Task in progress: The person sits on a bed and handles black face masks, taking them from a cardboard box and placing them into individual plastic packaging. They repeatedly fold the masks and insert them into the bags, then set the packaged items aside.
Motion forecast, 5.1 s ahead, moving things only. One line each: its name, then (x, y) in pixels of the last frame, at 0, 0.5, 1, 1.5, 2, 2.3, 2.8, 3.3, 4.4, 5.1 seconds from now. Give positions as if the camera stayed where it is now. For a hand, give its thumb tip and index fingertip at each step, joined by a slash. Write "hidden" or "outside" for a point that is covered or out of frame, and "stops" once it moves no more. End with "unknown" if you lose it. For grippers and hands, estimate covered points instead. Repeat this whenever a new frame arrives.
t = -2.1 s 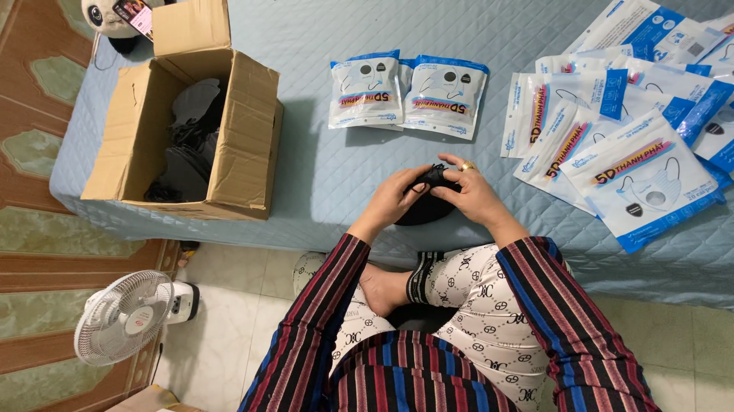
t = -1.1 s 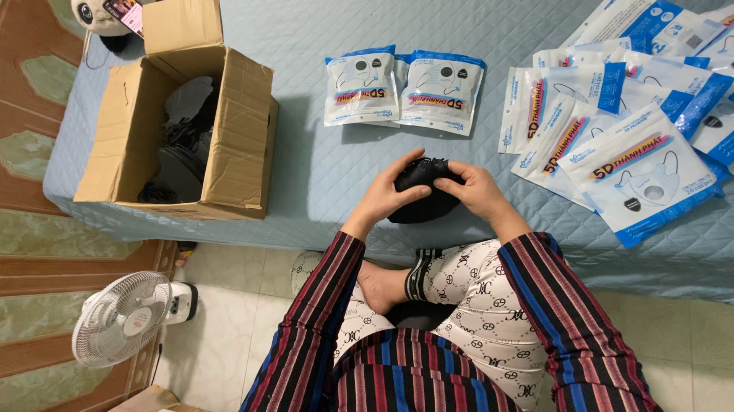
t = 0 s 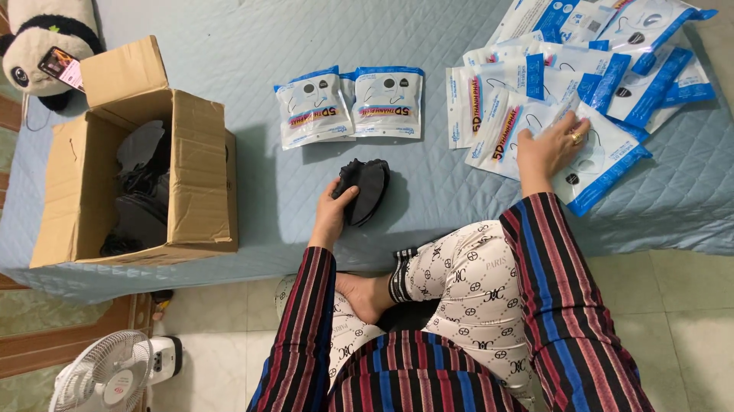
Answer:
small folded stack of black masks: (365, 191) (365, 193) (372, 199) (377, 197) (368, 188) (360, 185) (377, 197) (375, 202) (365, 192) (363, 193)
white and blue mask bag: (587, 154) (551, 110) (441, 152) (434, 158) (418, 162) (415, 166) (406, 160) (402, 164) (394, 158) (402, 165)
left hand: (363, 186)/(354, 177) (366, 188)/(355, 179) (372, 204)/(352, 183) (375, 197)/(361, 180) (364, 191)/(349, 176) (353, 192)/(341, 171) (376, 196)/(367, 170) (370, 197)/(370, 167) (355, 193)/(353, 180) (351, 192)/(350, 180)
right hand: (529, 133)/(571, 111) (546, 105)/(546, 106) (410, 169)/(411, 160) (409, 174)/(407, 169) (393, 171)/(395, 169) (380, 176)/(387, 173) (384, 166)/(392, 171) (383, 168)/(386, 173) (382, 173)/(382, 166) (387, 178)/(386, 173)

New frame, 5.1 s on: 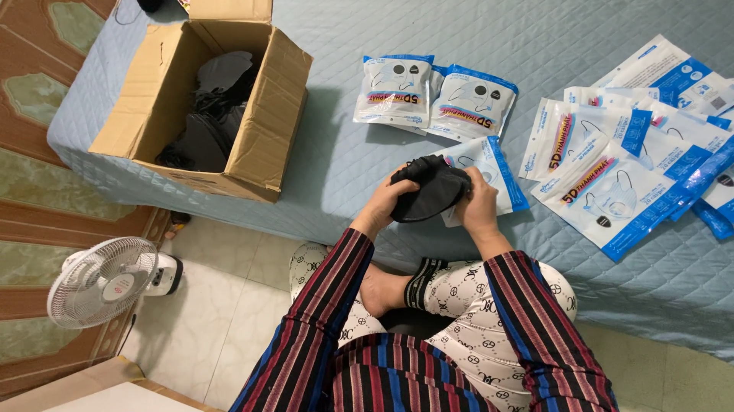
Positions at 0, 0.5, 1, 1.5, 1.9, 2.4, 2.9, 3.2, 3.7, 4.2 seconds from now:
white and blue mask bag: (484, 176) (482, 181) (478, 180) (479, 175) (487, 172) (475, 166) (460, 165) (456, 158) (452, 155) (458, 153)
left hand: (419, 185)/(420, 172) (415, 186)/(414, 174) (413, 194)/(408, 184) (414, 189)/(411, 172) (443, 194)/(444, 169) (444, 180)/(438, 166) (436, 193)/(439, 186) (437, 193)/(440, 186) (435, 190)/(439, 185) (424, 157)/(409, 157)
right hand: (458, 183)/(459, 178) (462, 176)/(462, 178) (467, 172)/(469, 177) (456, 176)/(461, 179) (465, 173)/(468, 154) (450, 177)/(456, 182) (431, 189)/(437, 192) (423, 199)/(427, 199) (444, 178)/(450, 170) (450, 176)/(462, 169)

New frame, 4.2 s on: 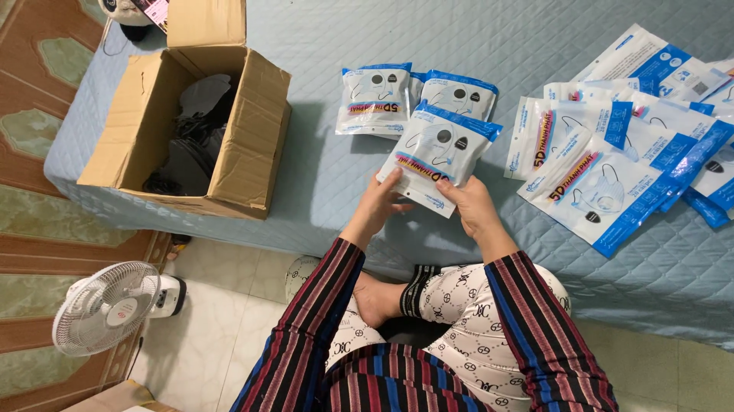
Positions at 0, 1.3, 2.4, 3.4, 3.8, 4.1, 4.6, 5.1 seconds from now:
white and blue mask bag: (438, 156) (433, 91) stops
thick bundle of black masks: hidden (168, 173) (190, 169) (162, 160) (107, 123) (250, 151) (424, 127) (460, 165)
left hand: (403, 163)/(391, 164) (327, 175)/(337, 159) (212, 152)/(167, 140) (139, 147)/(86, 128) (114, 124)/(23, 96) (219, 149)/(200, 90) (397, 164)/(413, 119) (453, 213)/(469, 187)
right hand: (433, 179)/(444, 171) (410, 236)/(415, 193) (403, 231)/(409, 189) (405, 232)/(409, 189) (408, 233)/(411, 190) (416, 211)/(413, 190) (461, 173)/(412, 186) (482, 154)/(452, 155)

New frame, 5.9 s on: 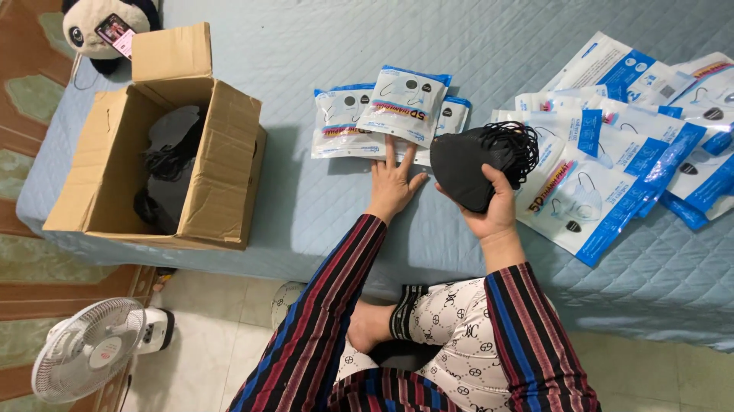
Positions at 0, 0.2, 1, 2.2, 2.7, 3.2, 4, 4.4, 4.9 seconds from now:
white and blue mask bag: (404, 104) (408, 94) (405, 80) stops
thick bundle of black masks: (479, 164) (478, 161) (464, 165) (458, 159) (441, 168) (430, 173) (457, 158) (447, 162) (429, 172)
filled white and blue mask pack: (345, 122) (345, 122) (344, 112) (334, 101) stops
single black face mask: hidden hidden hidden (387, 167) (379, 192) (379, 192) (379, 192) hidden hidden
single black face mask: hidden hidden hidden hidden hidden hidden (361, 156) (382, 189) hidden
left hand: (427, 174)/(415, 142) (428, 158)/(418, 129) (374, 157)/(359, 136) (363, 171)/(363, 164) (368, 178)/(357, 164) (391, 188)/(382, 172) (341, 155)/(333, 139) (361, 186)/(345, 166) (388, 183)/(377, 168)
right hand: (482, 157)/(474, 154) (480, 153)/(471, 149) (459, 155)/(455, 149) (450, 164)/(452, 154) (432, 180)/(439, 159) (424, 191)/(433, 167) (447, 163)/(456, 149) (439, 169)/(446, 152) (427, 186)/(432, 164)

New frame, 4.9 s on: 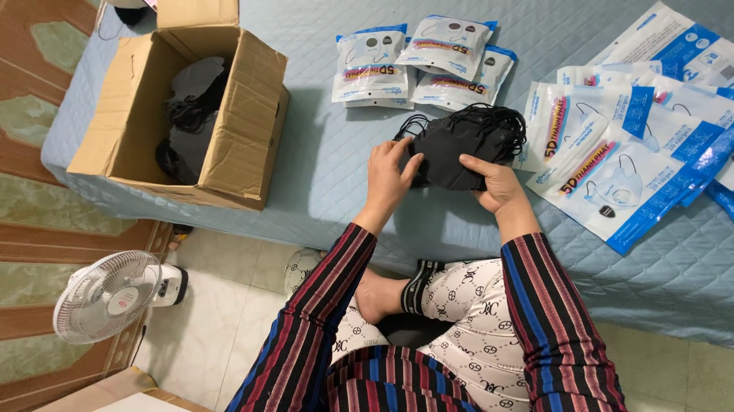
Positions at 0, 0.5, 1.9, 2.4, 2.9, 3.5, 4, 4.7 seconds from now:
thick bundle of black masks: (466, 148) (461, 147) (509, 132) (505, 132) (481, 143) (460, 151) (460, 148) (506, 136)
single black face mask: hidden hidden (403, 123) (408, 160) (406, 155) hidden hidden hidden
left hand: (422, 156)/(411, 139) (418, 162)/(405, 146) (372, 129)/(370, 120) (387, 168)/(376, 152) (405, 180)/(380, 137) (420, 170)/(406, 144) (417, 172)/(404, 160) (377, 153)/(374, 154)
right hand: (462, 162)/(468, 140) (457, 166)/(467, 142) (496, 132)/(508, 127) (491, 135)/(502, 127) (470, 150)/(478, 136) (456, 169)/(465, 144) (453, 169)/(463, 144) (505, 137)/(495, 130)

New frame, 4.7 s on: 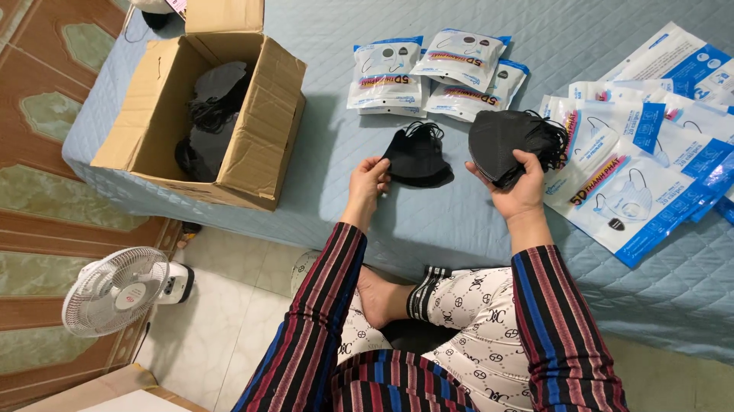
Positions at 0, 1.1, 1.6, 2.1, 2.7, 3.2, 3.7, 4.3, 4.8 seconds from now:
thick bundle of black masks: (515, 147) (461, 164) (462, 164) (490, 151) (480, 152) (460, 165) stops
single black face mask: hidden hidden hidden (429, 131) (412, 165) hidden hidden hidden hidden
left hand: (387, 160)/(384, 160) (423, 171)/(411, 142) (422, 174)/(417, 152) (395, 144)/(388, 139) (388, 170)/(375, 155) (427, 175)/(416, 146) (428, 178)/(417, 146) (428, 181)/(417, 157) (428, 182)/(417, 160)
right hand: (514, 147)/(504, 141) (452, 182)/(452, 158) (452, 185)/(451, 161) (478, 156)/(467, 147) (480, 153)/(470, 144) (460, 175)/(452, 162) stops

